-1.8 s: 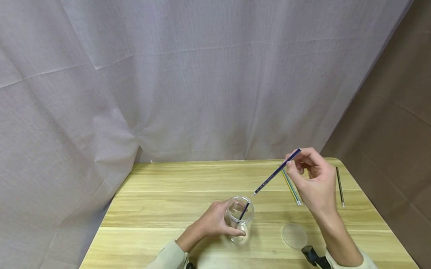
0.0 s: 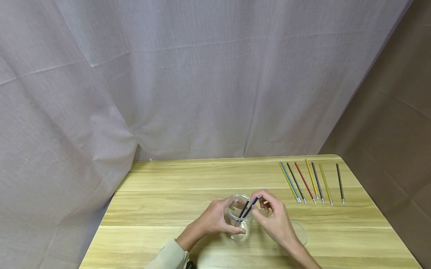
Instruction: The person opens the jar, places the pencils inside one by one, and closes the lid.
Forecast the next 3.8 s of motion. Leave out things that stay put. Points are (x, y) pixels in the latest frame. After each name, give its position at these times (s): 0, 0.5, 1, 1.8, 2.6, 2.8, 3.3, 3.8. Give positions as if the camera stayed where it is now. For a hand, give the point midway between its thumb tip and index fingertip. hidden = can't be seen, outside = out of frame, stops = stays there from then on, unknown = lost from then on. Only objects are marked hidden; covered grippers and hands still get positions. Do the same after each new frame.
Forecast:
right hand: (258, 205) (257, 204) (257, 201) (253, 196) (253, 196) (259, 193) (277, 183) (295, 170)

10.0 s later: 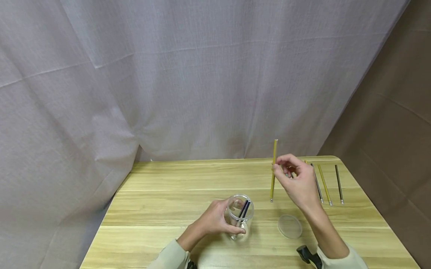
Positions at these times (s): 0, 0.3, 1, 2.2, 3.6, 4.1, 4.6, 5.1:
yellow pencil: (273, 170) (272, 170) (256, 177) (250, 190) (243, 205) (243, 209) stops
right hand: (280, 165) (279, 166) (263, 173) (254, 182) (246, 184) (245, 186) stops

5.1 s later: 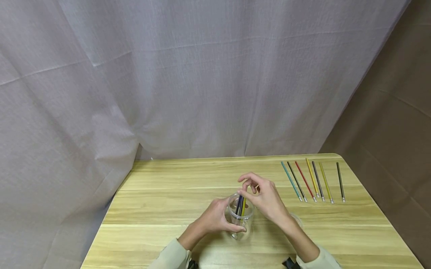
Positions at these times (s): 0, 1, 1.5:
right hand: (246, 186) (251, 184) (276, 174)

